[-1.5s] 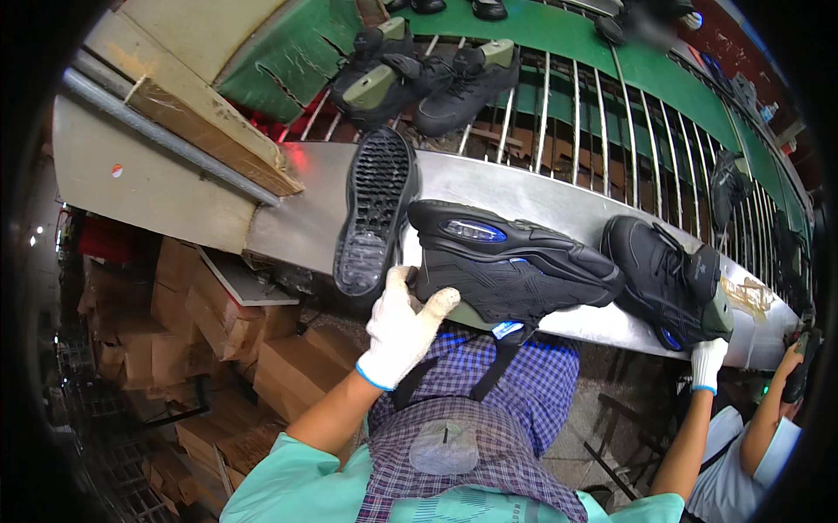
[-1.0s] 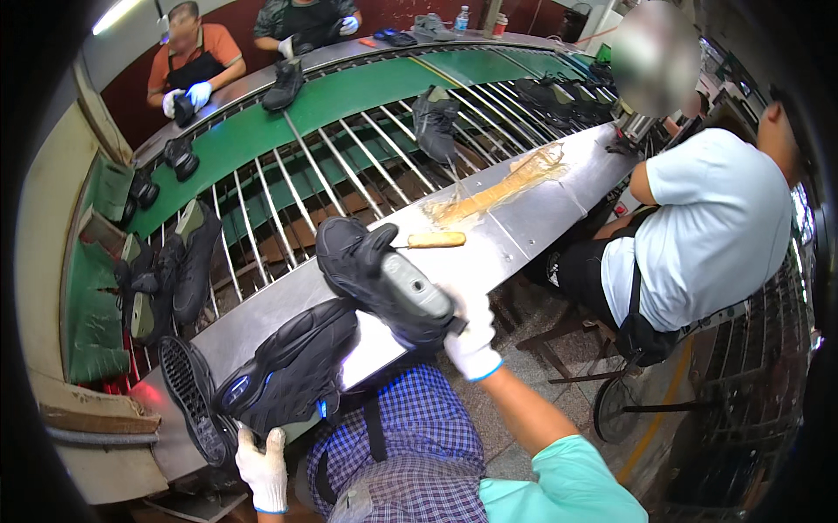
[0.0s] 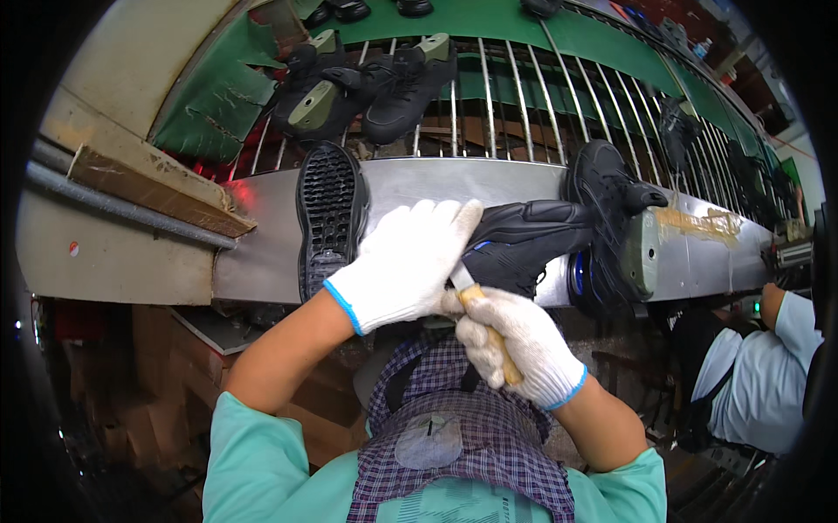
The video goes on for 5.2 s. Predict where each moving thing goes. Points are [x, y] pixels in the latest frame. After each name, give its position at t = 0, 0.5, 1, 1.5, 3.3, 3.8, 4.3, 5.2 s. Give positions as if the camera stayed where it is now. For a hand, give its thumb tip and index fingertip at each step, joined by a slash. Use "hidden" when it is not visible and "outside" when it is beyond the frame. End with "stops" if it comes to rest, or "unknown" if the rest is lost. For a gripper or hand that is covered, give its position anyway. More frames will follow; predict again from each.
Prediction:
black sneaker with blue heel insert on a green last: [511, 246] [498, 255] [476, 273] [557, 249] [497, 251] [511, 263] [482, 276] [535, 292]
knife with yellow wooden handle: [479, 311] [517, 275] [558, 249] [602, 263] [540, 284] [593, 301] [630, 286] [701, 252]
left hand: [458, 298]/[472, 205] [458, 309]/[471, 221] [535, 280]/[553, 203] [538, 286]/[575, 187] [484, 276]/[487, 201] [496, 293]/[498, 218] [497, 337]/[527, 326] [516, 368]/[551, 335]
right hand: [473, 294]/[449, 308] [520, 298]/[530, 282] [534, 258]/[526, 254] [585, 270]/[577, 261] [527, 291]/[544, 289] [590, 307]/[605, 296] [693, 251]/[706, 232] [598, 314]/[602, 267]

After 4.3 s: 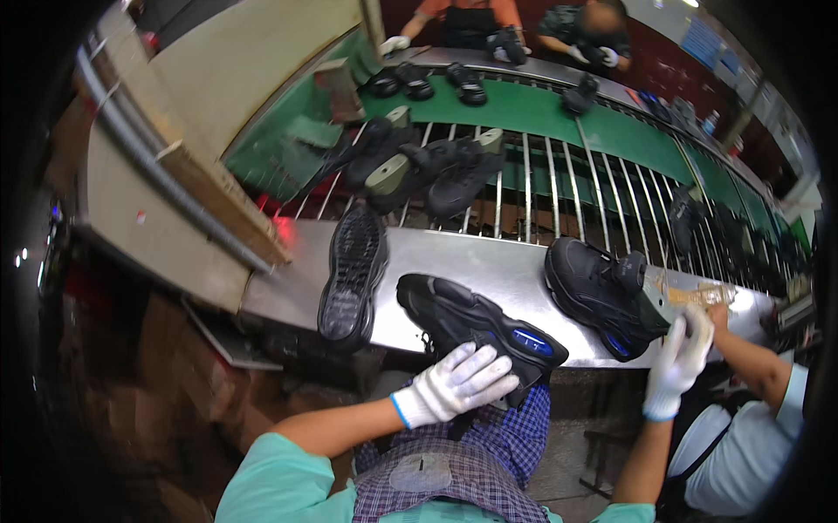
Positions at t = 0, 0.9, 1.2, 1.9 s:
black sneaker with blue heel insert on a green last: [482, 333] [521, 348] [516, 356] [691, 216]
knife with yellow wooden handle: [612, 354] [678, 321] stops
left hand: [487, 387]/[513, 379] [496, 408]/[527, 381] [458, 397]/[486, 380] [572, 246]/[550, 224]
right hand: [675, 322]/[688, 304] [571, 370]/[582, 333] [544, 370]/[519, 355] [602, 347]/[639, 332]

